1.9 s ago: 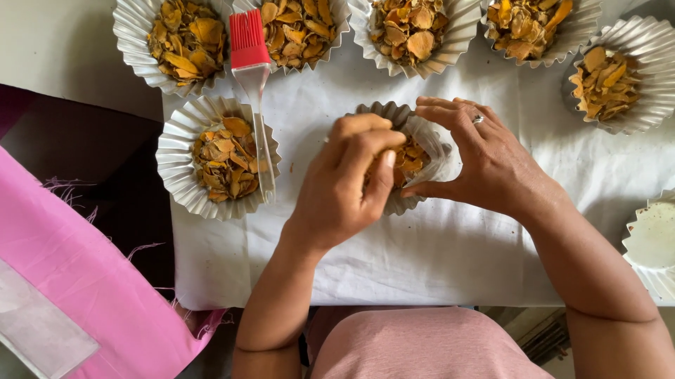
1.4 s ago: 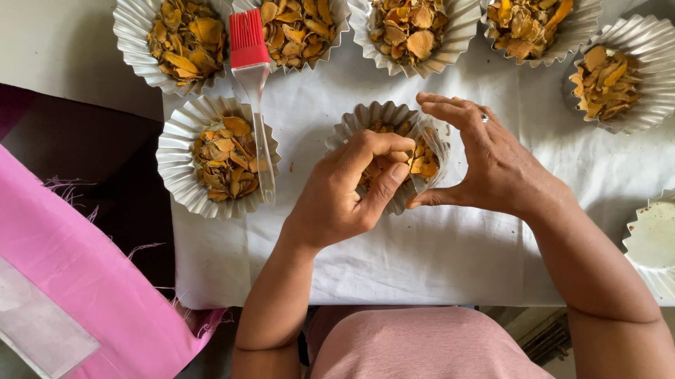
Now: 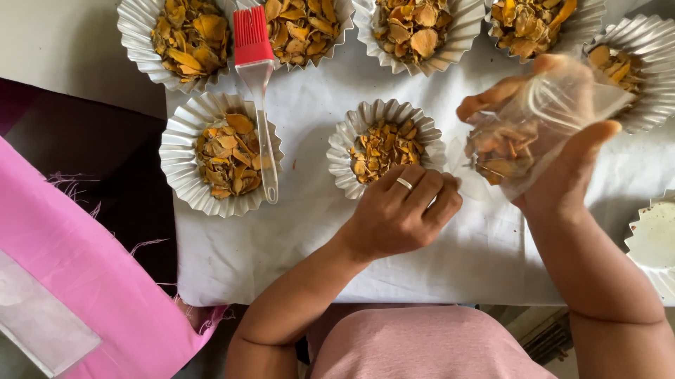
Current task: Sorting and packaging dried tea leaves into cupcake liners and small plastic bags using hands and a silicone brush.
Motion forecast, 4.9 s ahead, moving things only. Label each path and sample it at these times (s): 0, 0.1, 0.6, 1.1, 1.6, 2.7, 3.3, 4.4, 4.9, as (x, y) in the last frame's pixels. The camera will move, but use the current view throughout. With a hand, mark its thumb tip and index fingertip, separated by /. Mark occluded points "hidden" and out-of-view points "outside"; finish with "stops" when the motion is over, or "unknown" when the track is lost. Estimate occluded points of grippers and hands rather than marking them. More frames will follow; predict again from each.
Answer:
small clear plastic bag: (533, 126) (531, 131) (496, 131) (486, 141) (469, 147) (441, 154) (431, 155) stops
bunch of dried orange tea leaves: (385, 151) (385, 151) (407, 151) (408, 154) (408, 154) (401, 139) (396, 164) (390, 164) (399, 174)
left hand: (454, 177)/(444, 192) (452, 176)/(442, 200) (403, 155)/(395, 129) (410, 172)/(392, 146) (413, 167)/(399, 143) (413, 152)/(400, 143) (408, 170)/(396, 164) (414, 159)/(411, 153) (440, 192)/(434, 161)
right hand: (612, 134)/(537, 71) (610, 135)/(548, 79) (475, 186)/(498, 78) (467, 192)/(474, 94) (452, 194)/(458, 105) (422, 187)/(441, 109) (410, 178)/(430, 113) (412, 195)/(437, 110) (413, 186)/(433, 114)

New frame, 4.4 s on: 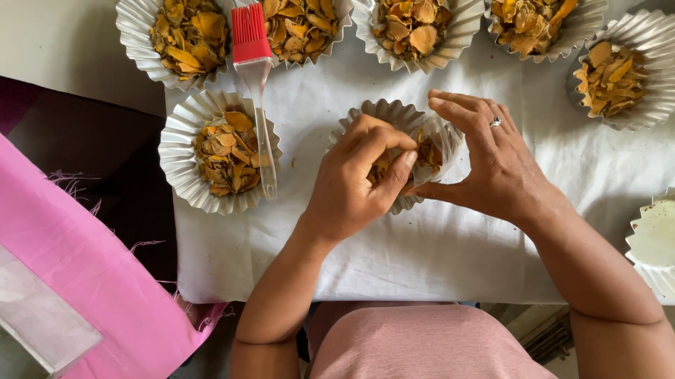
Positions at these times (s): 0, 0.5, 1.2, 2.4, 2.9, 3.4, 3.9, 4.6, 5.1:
small clear plastic bag: (438, 151) (434, 150) (425, 101) (440, 99) (439, 103) (432, 118) (435, 142) (477, 128) (474, 123)
bunch of dried orange tea leaves: (388, 160) (397, 170) stops
left hand: (412, 155)/(409, 150) (439, 189)/(433, 157) (390, 144)/(394, 139) (392, 146)/(392, 135) (404, 157)/(394, 122) (419, 169)/(415, 130) (435, 181)/(450, 146) (424, 176)/(420, 130) (385, 186)/(383, 139)
right hand: (411, 192)/(436, 106) (412, 183)/(431, 110) (493, 100)/(482, 84) (491, 104)/(495, 101) (491, 111)/(490, 111) (482, 95)/(484, 110) (412, 188)/(469, 101) (448, 170)/(486, 82) (458, 168)/(470, 79)

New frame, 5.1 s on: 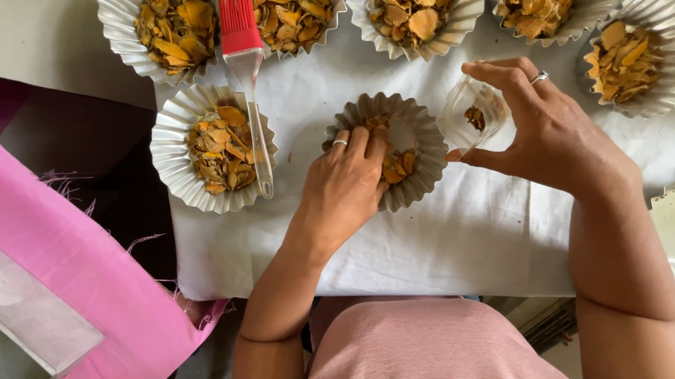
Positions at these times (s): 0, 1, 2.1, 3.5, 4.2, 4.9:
small clear plastic bag: (475, 116) (472, 121) (458, 134) (447, 132) (482, 123) (503, 103)
bunch of dried orange tea leaves: (394, 163) (410, 146) (406, 142) (424, 143) (404, 151) (389, 166)
left hand: (382, 182)/(380, 133) (413, 160)/(391, 136) (397, 151)/(398, 123) (445, 185)/(431, 140) (417, 161)/(420, 117) (376, 182)/(392, 142)
right hand: (457, 163)/(470, 68) (459, 165)/(468, 75) (448, 170)/(455, 91) (422, 165)/(455, 81) (443, 165)/(485, 61) (459, 152)/(520, 44)

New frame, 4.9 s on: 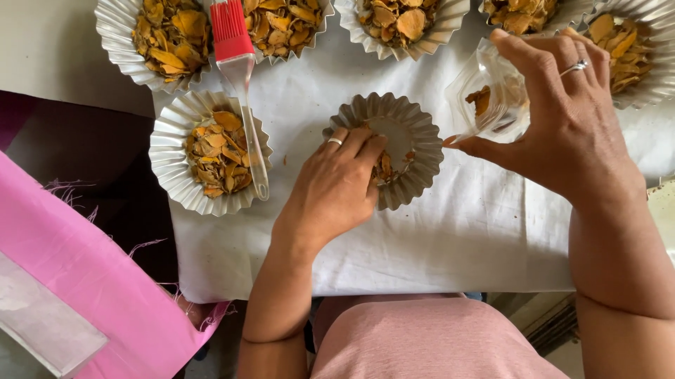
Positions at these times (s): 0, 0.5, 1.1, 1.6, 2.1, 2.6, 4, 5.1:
small clear plastic bag: (488, 99) (478, 105) (460, 120) (448, 128) (444, 128) (431, 134) (444, 121) (435, 130)
bunch of dried orange tea leaves: (382, 165) (395, 165) (403, 164) (402, 166) (384, 135) (392, 132) (404, 160) (390, 127)
left hand: (370, 181)/(383, 142) (368, 171)/(383, 149) (384, 161)/(387, 145) (367, 156)/(385, 145) (386, 145)/(384, 126) (394, 141)/(389, 119) (418, 175)/(388, 136) (389, 139)/(395, 119)
right hand: (448, 148)/(501, 41) (442, 153)/(484, 49) (433, 163)/(462, 70) (431, 171)/(446, 78) (426, 163)/(444, 76) (411, 172)/(432, 87) (421, 161)/(456, 69) (411, 164)/(435, 79)

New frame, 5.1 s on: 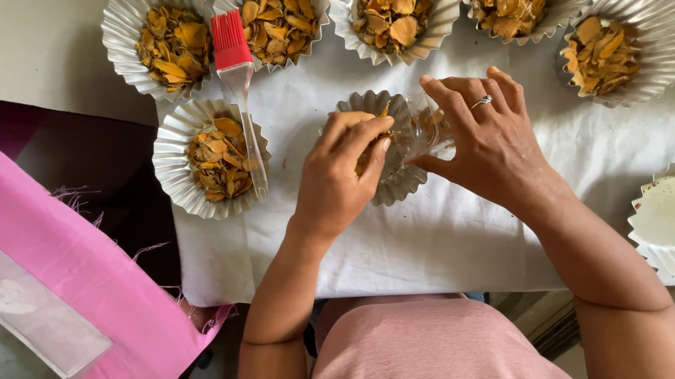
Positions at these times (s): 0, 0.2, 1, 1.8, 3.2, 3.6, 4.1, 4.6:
small clear plastic bag: (428, 131) (425, 130) (436, 121) (446, 105) (422, 116) (424, 115) (425, 116) (428, 107)
bunch of dried orange tea leaves: (384, 128) (394, 122) (419, 123) (429, 107) (406, 115) (406, 121) (423, 116) (426, 106)
left hand: (383, 140)/(388, 120) (382, 144)/(400, 128) (387, 199)/(374, 150) (345, 142)/(361, 134) (386, 109)/(390, 104) (377, 122)/(418, 92) (415, 161)/(411, 106) (413, 146)/(404, 119)
right hand: (406, 165)/(426, 82) (405, 165)/(423, 84) (416, 162)/(436, 69) (432, 155)/(430, 59) (407, 158)/(403, 61) (408, 156)/(418, 50) (410, 151)/(422, 89) (415, 141)/(431, 100)

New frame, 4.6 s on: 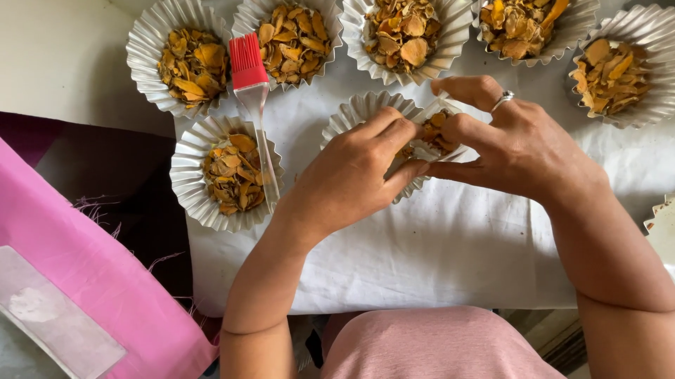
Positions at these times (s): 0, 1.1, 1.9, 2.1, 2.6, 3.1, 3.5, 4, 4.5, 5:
small clear plastic bag: (439, 131) (471, 120) (445, 126) (449, 118) (448, 122) (424, 123) (427, 122) (429, 132) (426, 134) (435, 118)
bunch of dried orange tea leaves: (437, 130) (473, 120) (429, 125) (442, 116) (437, 118) (421, 124) (420, 120) (420, 127) (416, 134) (439, 119)
left hand: (424, 168)/(415, 142) (382, 166)/(381, 129) (328, 156)/(351, 146) (365, 181)/(372, 144) (395, 164)/(394, 158) (370, 180)/(393, 137) (400, 164)/(407, 145) (403, 133)/(408, 134) (392, 135)/(407, 132) (412, 170)/(407, 110)
right hand: (425, 162)/(442, 124) (439, 148)/(476, 106) (417, 184)/(430, 62) (431, 176)/(434, 55) (429, 175)/(428, 64) (423, 172)/(414, 69) (422, 169)/(410, 72) (421, 177)/(408, 90) (423, 181)/(403, 93) (419, 166)/(438, 45)

